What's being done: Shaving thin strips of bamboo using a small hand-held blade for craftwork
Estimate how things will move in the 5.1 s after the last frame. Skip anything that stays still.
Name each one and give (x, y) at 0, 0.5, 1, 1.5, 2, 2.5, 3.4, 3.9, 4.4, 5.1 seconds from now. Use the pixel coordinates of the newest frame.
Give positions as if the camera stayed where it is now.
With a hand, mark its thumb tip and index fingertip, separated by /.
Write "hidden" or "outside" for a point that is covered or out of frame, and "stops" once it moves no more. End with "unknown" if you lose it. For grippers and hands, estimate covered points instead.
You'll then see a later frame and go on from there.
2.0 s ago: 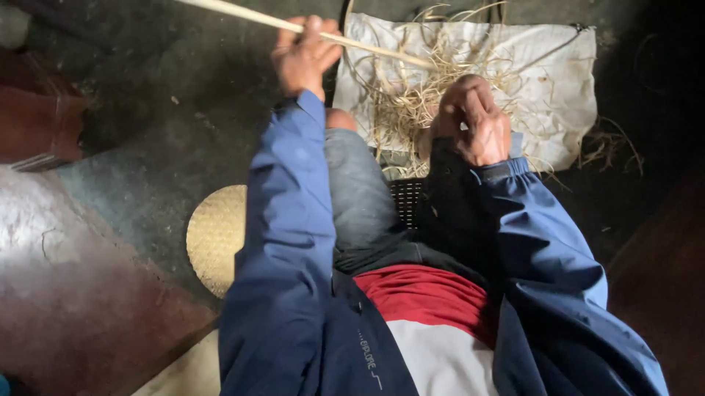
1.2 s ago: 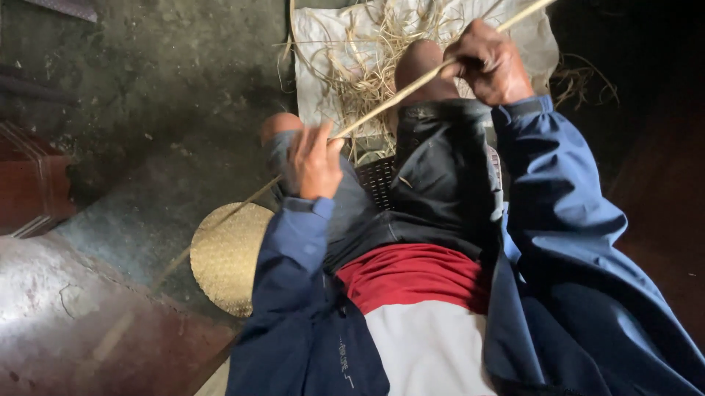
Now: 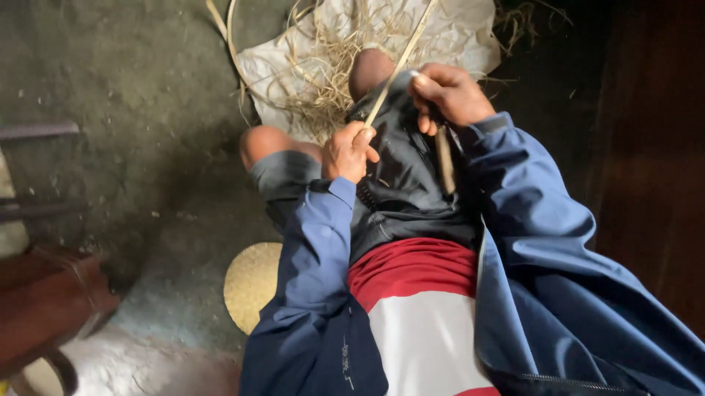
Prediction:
long bamboo strip: (377, 107) (392, 100) (385, 101) (388, 109) (371, 144) (392, 97) (377, 141) (372, 152) (378, 125) (372, 148)
left hand: (368, 132)/(375, 139) (381, 120)/(382, 121) (374, 125)/(373, 128) (377, 130)/(377, 137) (353, 177)/(355, 184) (380, 118)/(385, 132) (367, 163)/(371, 176) (358, 185)/(361, 195) (372, 139)/(378, 149) (362, 171)/(366, 183)
right hand: (412, 78)/(417, 96) (412, 83)/(400, 71) (400, 101)/(387, 95) (404, 101)/(396, 96) (404, 104)/(395, 100) (398, 107)/(389, 98) (403, 102)/(405, 98) (402, 105)/(405, 100) (396, 110)/(385, 102) (398, 110)/(394, 100)

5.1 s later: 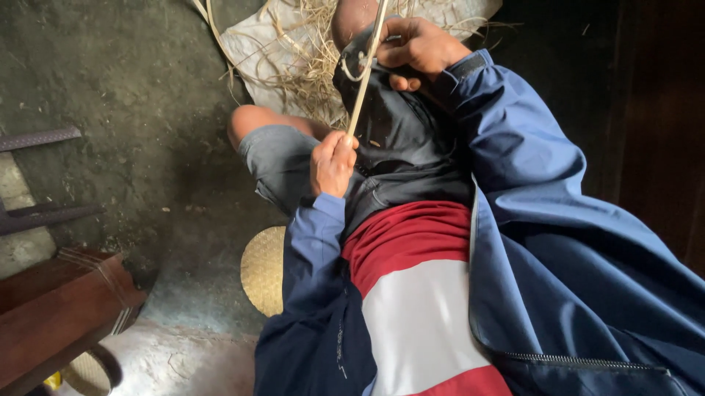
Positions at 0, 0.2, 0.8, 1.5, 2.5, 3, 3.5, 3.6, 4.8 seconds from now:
long bamboo strip: (357, 110) (355, 111) (366, 66) (357, 57) (375, 61) (374, 58) (363, 73) (367, 76) (363, 61)
wooden-handled knife: (423, 92) (419, 94) (422, 97) (422, 99) (426, 104) (423, 109) (419, 111) (427, 99) (416, 109)
left hand: (348, 137)/(355, 149) (347, 140)/(354, 147) (384, 72)/(372, 94) (362, 73)/(365, 73) (387, 73)/(378, 91) (385, 62)/(373, 89) (364, 84)/(365, 110) (363, 108)/(368, 93) (373, 80)/(361, 61)
right hand: (379, 61)/(372, 50) (373, 63)/(363, 51) (376, 65)/(371, 59) (388, 65)/(380, 66) (384, 65)/(378, 63) (386, 52)/(385, 64) (377, 66)/(375, 78) (411, 82)/(404, 38) (375, 76)/(361, 44)

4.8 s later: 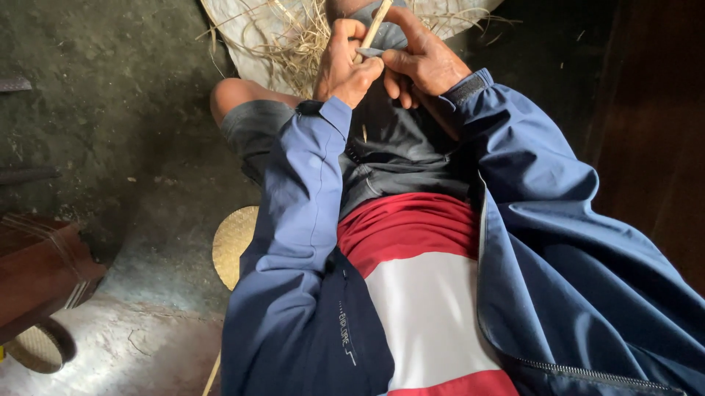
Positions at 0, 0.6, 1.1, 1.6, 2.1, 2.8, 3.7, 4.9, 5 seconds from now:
long bamboo strip: (369, 38) (379, 32) (373, 39) (365, 48) (377, 37) (371, 42) (374, 45) (392, 21) (392, 26)
wooden-handled knife: (422, 98) (425, 92) (423, 96) (432, 85) (426, 91) (427, 96) (429, 96) (436, 90) (437, 91)
left hand: (377, 61)/(366, 39) (386, 51)/(370, 51) (388, 40)/(361, 75) (362, 62)/(358, 76) (387, 59)/(366, 38) (380, 68)/(352, 16) (394, 45)/(360, 30) (385, 38)/(374, 65) (391, 40)/(373, 76)
right hand: (382, 56)/(371, 20) (391, 42)/(378, 38) (395, 31)/(384, 38) (393, 34)/(380, 32) (386, 49)/(377, 34) (389, 58)/(366, 26) (397, 39)/(380, 38) (395, 37)/(393, 26) (394, 40)/(394, 29)

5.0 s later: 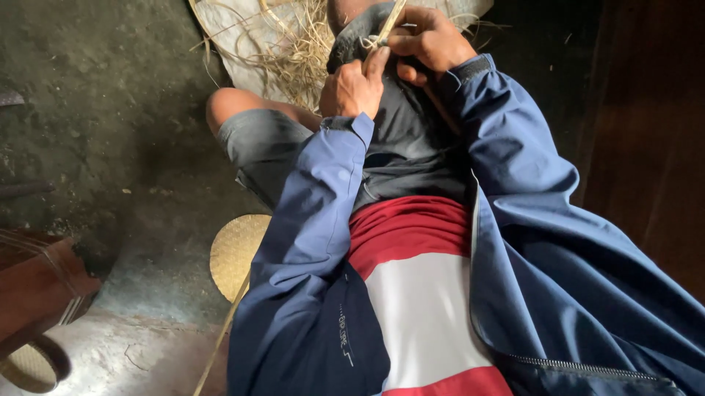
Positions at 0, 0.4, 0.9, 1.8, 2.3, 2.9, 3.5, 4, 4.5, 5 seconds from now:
long bamboo strip: (384, 33) (372, 54) (362, 87) (345, 121) (332, 142) (310, 103) (386, 40) (401, 36) (386, 58) (372, 75)
wooden-handled knife: (431, 95) (432, 94) (436, 86) (443, 84) (445, 83) (438, 76) (438, 102) stops
left hand: (384, 46)/(368, 82) (371, 68)/(366, 80) (352, 107)/(341, 134) (328, 158)/(321, 177) (313, 186)/(305, 207) (301, 131)/(299, 166) (379, 68)/(378, 66) (402, 65)/(380, 79) (400, 60)/(376, 92) (371, 88)/(354, 110)
right hand: (388, 46)/(387, 35) (389, 49)/(386, 43) (397, 45)/(393, 39) (404, 46)/(407, 36) (405, 36)/(414, 33) (409, 25)/(401, 26) (404, 56)/(383, 34) (399, 57)/(391, 44) (398, 54)/(391, 50) (394, 60)/(387, 55)

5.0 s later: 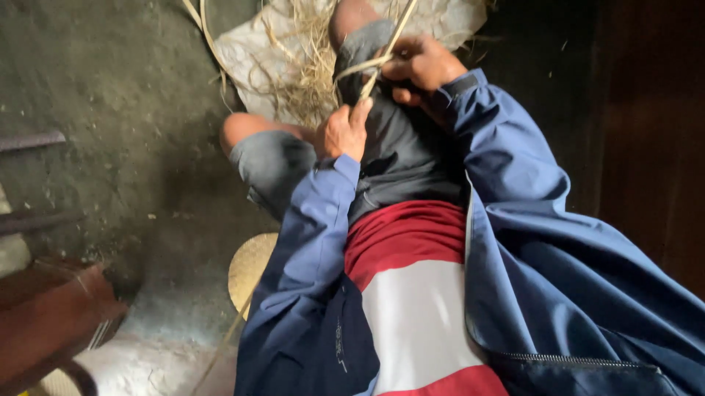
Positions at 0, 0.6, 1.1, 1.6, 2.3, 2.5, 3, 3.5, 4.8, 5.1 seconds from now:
long bamboo strip: (367, 90) (351, 124) (344, 150) (336, 174) (307, 139) (319, 103) (353, 73) (359, 72) (366, 65) (368, 63)
wooden-handled knife: (425, 106) (424, 109) (424, 102) (423, 101) (454, 81) (427, 106) (420, 106) stops
left hand: (366, 101)/(354, 124) (345, 147)/(332, 170) (337, 176)/(327, 196) (326, 209)/(314, 230) (307, 184)/(307, 168) (318, 119)/(327, 143) (348, 87)/(357, 95) (371, 87)/(361, 78) (372, 87)/(361, 97) (363, 77)/(356, 103)
right hand: (381, 73)/(374, 69) (378, 75)/(373, 72) (380, 70)/(379, 70) (382, 68)/(382, 68) (425, 22)/(436, 43) (381, 69)/(381, 80) (381, 68)/(359, 44) (372, 77)/(357, 65) (370, 78)/(364, 73) (370, 77)/(365, 74)

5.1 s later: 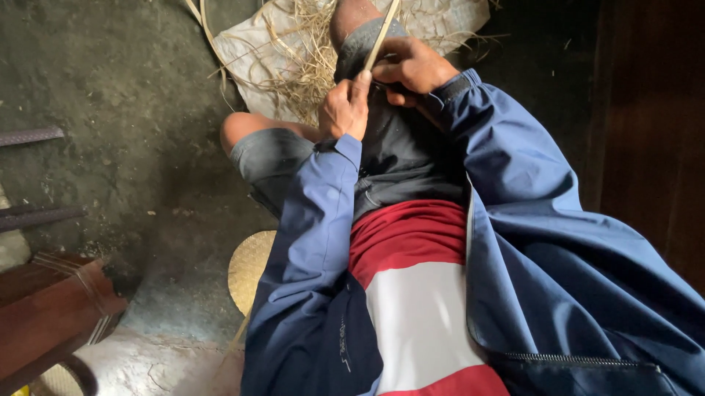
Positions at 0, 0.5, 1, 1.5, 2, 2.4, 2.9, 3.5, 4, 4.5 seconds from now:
long bamboo strip: (371, 59) (369, 60) (361, 92) (351, 123) (341, 151) (337, 167) (331, 182) (322, 137) (367, 79) (373, 78)
wooden-handled knife: (421, 108) (421, 109) (424, 104) (425, 101) (427, 99) (428, 100) (427, 100) (432, 96) (436, 106) (430, 109)
left hand: (366, 74)/(358, 100) (362, 81)/(364, 100) (357, 107)/(359, 125) (341, 150)/(344, 163) (327, 184)/(332, 197) (320, 203)/(325, 216) (316, 220)/(321, 235) (317, 165)/(314, 182) (364, 96)/(361, 111) (373, 92)/(371, 101)
right hand: (373, 73)/(368, 70) (377, 71)/(360, 59) (379, 64)/(376, 60) (380, 63)/(375, 59) (385, 63)/(378, 58) (383, 63)/(375, 60) (383, 62)/(379, 60) (399, 44)/(397, 39) (394, 64)/(379, 53) (388, 68)/(381, 64)

